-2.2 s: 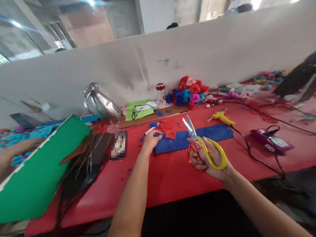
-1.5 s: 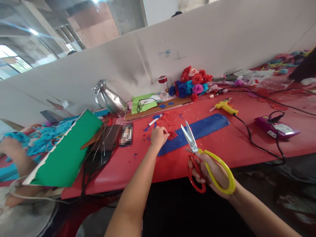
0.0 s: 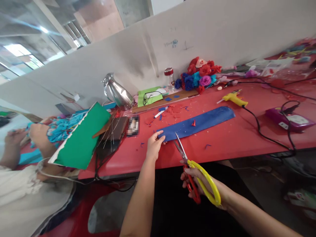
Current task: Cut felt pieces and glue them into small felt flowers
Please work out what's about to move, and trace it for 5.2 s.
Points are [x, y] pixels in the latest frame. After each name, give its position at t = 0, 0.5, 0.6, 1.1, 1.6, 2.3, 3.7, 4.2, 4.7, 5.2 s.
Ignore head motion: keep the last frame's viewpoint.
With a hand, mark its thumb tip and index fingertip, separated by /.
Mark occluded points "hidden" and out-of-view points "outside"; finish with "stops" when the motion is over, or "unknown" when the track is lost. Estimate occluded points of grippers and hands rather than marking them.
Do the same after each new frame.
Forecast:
scissors with yellow and red handles: [190, 167] [181, 159] [181, 158] [181, 157] [181, 157] [181, 157] [182, 156] [179, 153] [182, 154] [196, 152]
left hand: [165, 136]/[163, 131] [164, 136]/[163, 130] [164, 136]/[163, 130] [164, 137]/[162, 130] [164, 138]/[161, 130] [164, 138]/[160, 129] [165, 139]/[160, 131] [166, 140]/[160, 132] [162, 140]/[157, 132] [164, 140]/[153, 131]
right hand: [183, 169]/[183, 169] [177, 155]/[177, 168] [176, 155]/[176, 166] [178, 153]/[178, 164] [178, 152]/[179, 163] [177, 153]/[179, 164] [174, 150]/[176, 159] [171, 147]/[176, 159] [176, 147]/[178, 160] [189, 148]/[186, 153]

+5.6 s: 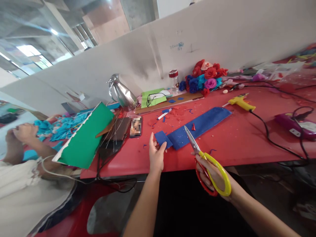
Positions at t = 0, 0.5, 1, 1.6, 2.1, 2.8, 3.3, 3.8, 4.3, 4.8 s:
scissors with yellow and red handles: [201, 157] [196, 133] [194, 113] [199, 111] stops
small blue felt piece: [163, 140] [162, 140] [163, 141] [175, 120] [179, 120] [161, 113] [166, 113] [175, 117] stops
left hand: [165, 141]/[152, 133] [161, 141]/[155, 134] [161, 141]/[155, 134] [176, 124]/[172, 114] [180, 116]/[180, 117] [161, 110]/[159, 113] [165, 112]/[164, 113] [175, 115]/[174, 115] [178, 115]/[177, 114] [179, 115]/[177, 113]
right hand: [195, 155]/[191, 154] [195, 137]/[192, 129] [186, 105]/[185, 101] [176, 115]/[176, 117] [180, 112]/[182, 114] [176, 112]/[173, 113] [178, 107]/[178, 108] [177, 111]/[177, 113] stops

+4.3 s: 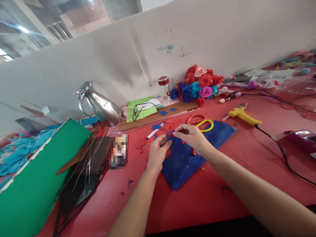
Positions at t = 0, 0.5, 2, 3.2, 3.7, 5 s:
small blue felt piece: [173, 141] [173, 141] [172, 141] [170, 143] [169, 143] [167, 145]
left hand: [175, 140]/[173, 136] [176, 140]/[173, 135] [170, 138]/[170, 138] stops
right hand: [173, 134]/[175, 134] [173, 133]/[175, 134] [173, 136]/[174, 131] [171, 134]/[172, 138] [170, 136]/[171, 139] [182, 128]/[179, 128]

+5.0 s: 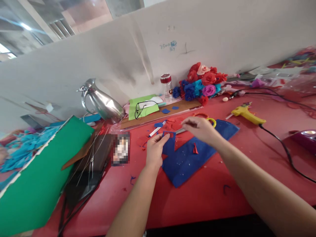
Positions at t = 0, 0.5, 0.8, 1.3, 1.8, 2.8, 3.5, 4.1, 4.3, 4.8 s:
scissors with yellow and red handles: [197, 125] [195, 126] [195, 126] [194, 128] [192, 137] [193, 138] stops
small blue felt piece: [169, 143] [169, 143] [167, 142] [162, 140] [163, 138] [164, 138] stops
left hand: [171, 135]/[170, 134] [172, 135]/[170, 134] [169, 134]/[169, 134] [163, 132]/[163, 131] [164, 134]/[162, 136] [165, 134]/[163, 133] stops
right hand: [185, 126]/[182, 126] [202, 122]/[194, 125] unknown

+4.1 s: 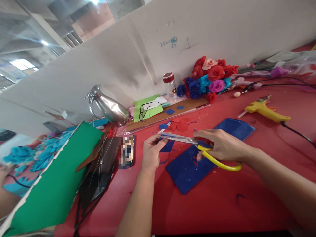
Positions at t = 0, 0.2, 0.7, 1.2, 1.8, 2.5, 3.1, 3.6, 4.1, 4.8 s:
scissors with yellow and red handles: [198, 145] [199, 145] [198, 145] [199, 139] [201, 130] [185, 131] [189, 131] [199, 122] [189, 142] [192, 142]
small blue felt piece: [167, 144] [167, 144] [167, 144] [167, 145] [172, 150] [175, 147] [190, 150] [171, 128] [151, 121] [158, 112]
left hand: [168, 138]/[167, 137] [168, 138]/[167, 138] [168, 137]/[167, 138] [169, 137]/[168, 136] [175, 139]/[173, 141] [174, 138]/[170, 139] [180, 146]/[176, 140] [165, 135]/[160, 134] [148, 127]/[145, 130] [155, 118]/[152, 121]
right hand: [195, 156]/[193, 142] [196, 154]/[193, 142] [197, 150]/[193, 144] [196, 143]/[198, 134] [201, 132]/[202, 127] [177, 146]/[182, 131] [183, 143]/[184, 130] [193, 120]/[193, 121] [182, 150]/[180, 145] [185, 144]/[187, 152]

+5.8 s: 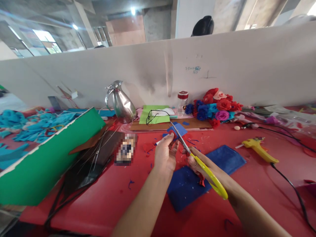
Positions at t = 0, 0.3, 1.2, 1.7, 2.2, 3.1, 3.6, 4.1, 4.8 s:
scissors with yellow and red handles: [194, 157] [193, 158] [193, 158] [192, 158] [199, 152] [197, 156] stops
small blue felt piece: [178, 130] [177, 131] [177, 131] [173, 139] [175, 139] stops
right hand: [187, 158]/[182, 157] [186, 159]/[182, 156] [183, 155]/[187, 161] [182, 155]/[189, 165] [194, 150]/[192, 159] [190, 158]/[190, 161] [189, 155]/[190, 160] [189, 155]/[192, 161] [187, 157]/[190, 162]

